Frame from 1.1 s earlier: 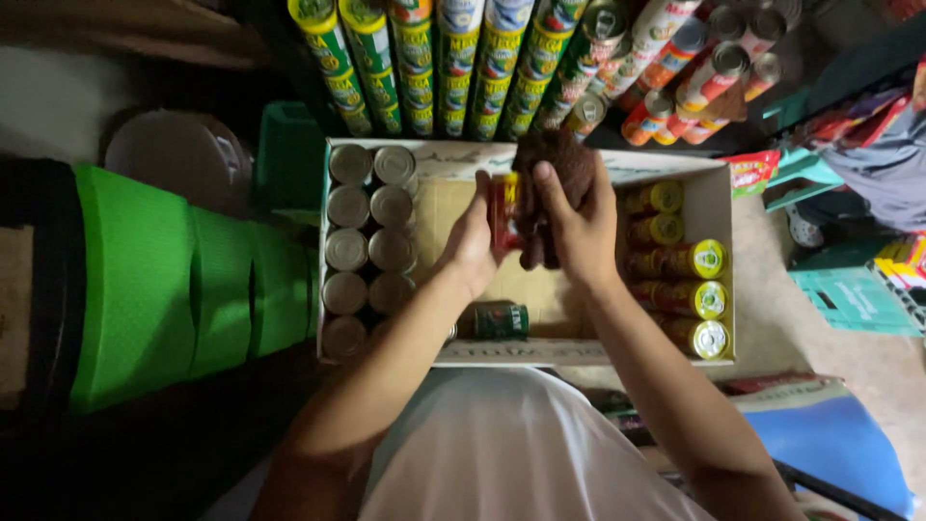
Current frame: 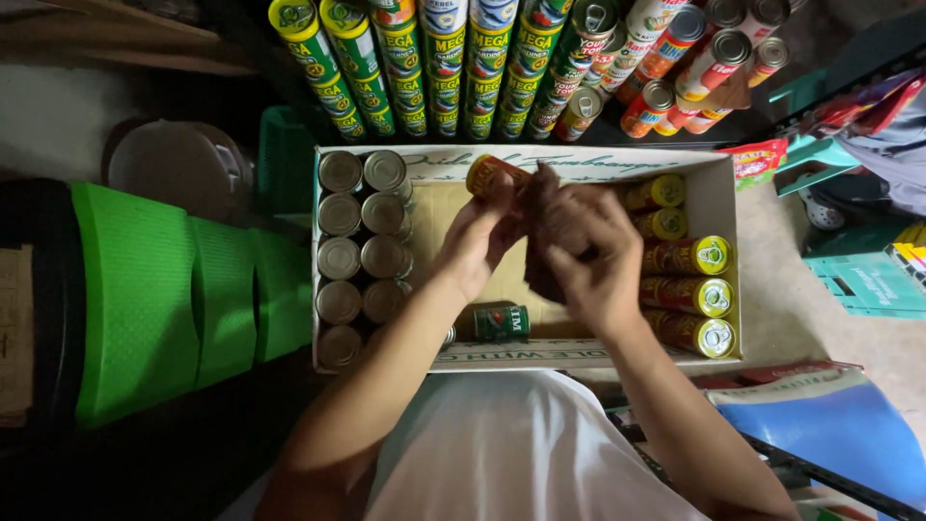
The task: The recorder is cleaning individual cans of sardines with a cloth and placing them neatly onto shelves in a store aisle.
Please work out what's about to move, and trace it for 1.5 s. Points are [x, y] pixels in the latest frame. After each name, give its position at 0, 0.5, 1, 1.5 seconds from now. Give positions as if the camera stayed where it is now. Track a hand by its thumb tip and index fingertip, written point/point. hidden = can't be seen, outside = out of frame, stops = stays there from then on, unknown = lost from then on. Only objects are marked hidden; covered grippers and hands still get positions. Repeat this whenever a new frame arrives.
red and yellow sardine can: [499, 182] [504, 180] [503, 175] [512, 197]
dark brown cloth: [554, 232] [560, 233] [547, 265] [565, 242]
left hand: [508, 184]/[516, 180] [510, 180]/[511, 171] [509, 177]/[506, 159] [525, 217]/[528, 166]
right hand: [543, 237]/[552, 236] [552, 239]/[567, 247] [528, 256]/[541, 261] [566, 254]/[564, 213]

